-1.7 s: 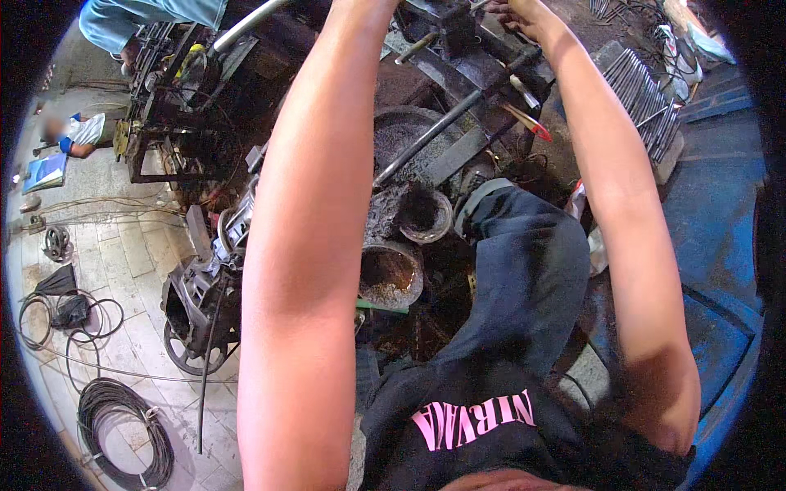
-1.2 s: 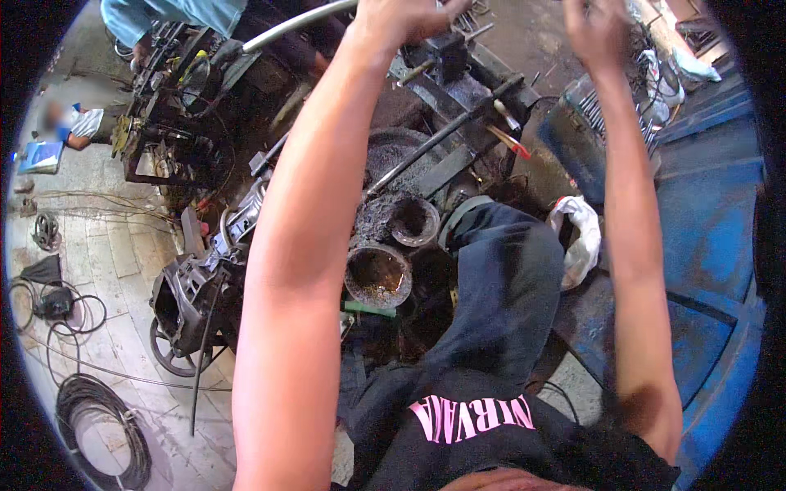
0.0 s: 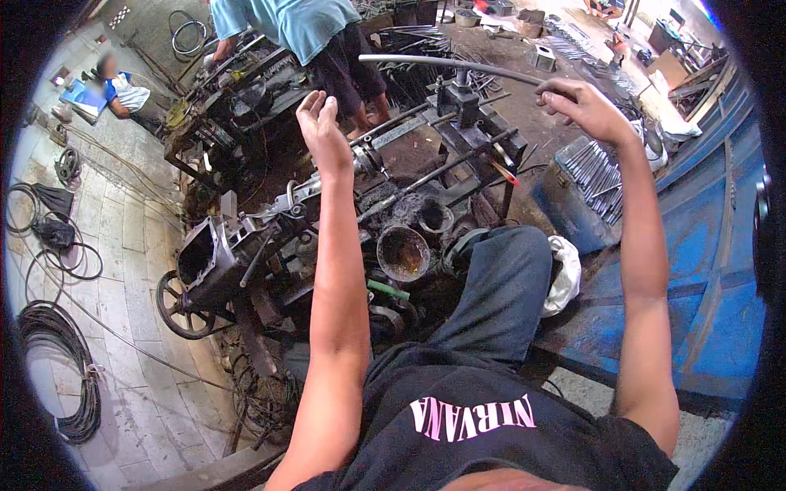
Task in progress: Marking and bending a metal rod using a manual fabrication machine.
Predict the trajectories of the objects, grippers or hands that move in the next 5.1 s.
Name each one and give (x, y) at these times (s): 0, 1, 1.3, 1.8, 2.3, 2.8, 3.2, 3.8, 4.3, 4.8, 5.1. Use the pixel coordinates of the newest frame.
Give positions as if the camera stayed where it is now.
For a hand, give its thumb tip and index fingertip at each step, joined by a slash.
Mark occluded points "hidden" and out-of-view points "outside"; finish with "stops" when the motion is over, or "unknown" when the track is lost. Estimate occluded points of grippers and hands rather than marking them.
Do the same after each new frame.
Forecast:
long shiny steel lever handle: (467, 65) (476, 74) (466, 80) (468, 97) (467, 88) (474, 96) (447, 101) (460, 73) (440, 77) (435, 92) (432, 87)
left hand: (327, 99)/(318, 92) (381, 53)/(351, 58) (392, 42)/(386, 38) (419, 45)/(408, 47) (406, 29)/(402, 36) (434, 26)/(436, 36) (435, 26)/(423, 31) (475, 119)/(443, 72) (466, 145)/(450, 122) (456, 133)/(444, 126) (452, 128)/(439, 121)
right hand: (547, 99)/(541, 95) (577, 90)/(569, 101) (568, 115)/(554, 134) (545, 135)/(531, 140) (483, 132)/(489, 133) (468, 135)/(480, 139) (445, 134)/(451, 137) (492, 92)/(488, 97) (426, 28)/(419, 36) (418, 25)/(424, 31) (393, 38)/(397, 44)

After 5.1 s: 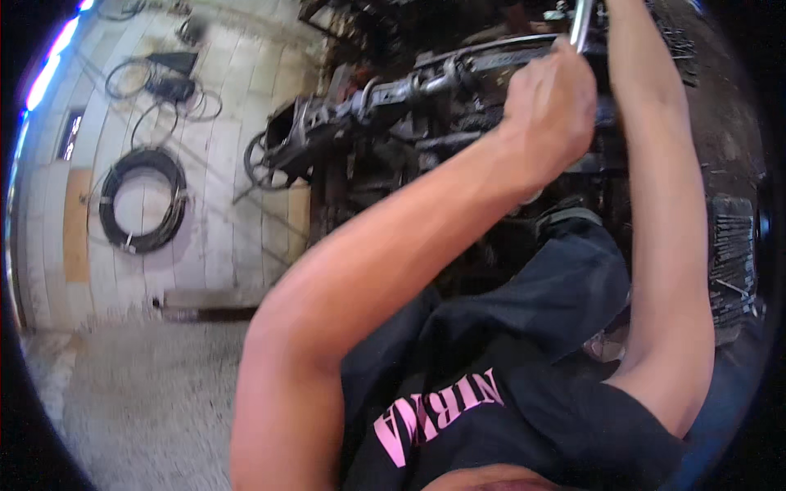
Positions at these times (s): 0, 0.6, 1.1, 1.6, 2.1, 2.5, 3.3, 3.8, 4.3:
long shiny steel lever handle: (582, 18) (560, 23) (591, 32) (625, 33) (606, 30) (622, 66) stops
white marker pen with red label: hidden hidden hidden hidden hidden (704, 205) (627, 99) (610, 81) (610, 76)
short brownish metal rod: (577, 56) (577, 56) (577, 56) (577, 56) (577, 56) (577, 56) (597, 73) stops
left hand: (570, 89)/(557, 70) (551, 100)/(542, 86) (543, 106)/(536, 82) (618, 99)/(599, 76) (625, 102)/(615, 85) (563, 100)/(584, 106) (564, 49)/(598, 66) (571, 51)/(602, 69) (565, 46)/(602, 70)
right hand: outside outside outside (677, 182)/(677, 182) (649, 160)/(662, 174) (721, 219)/(717, 218) (675, 94)/(655, 103) (634, 92)/(633, 89) (621, 83)/(624, 82)

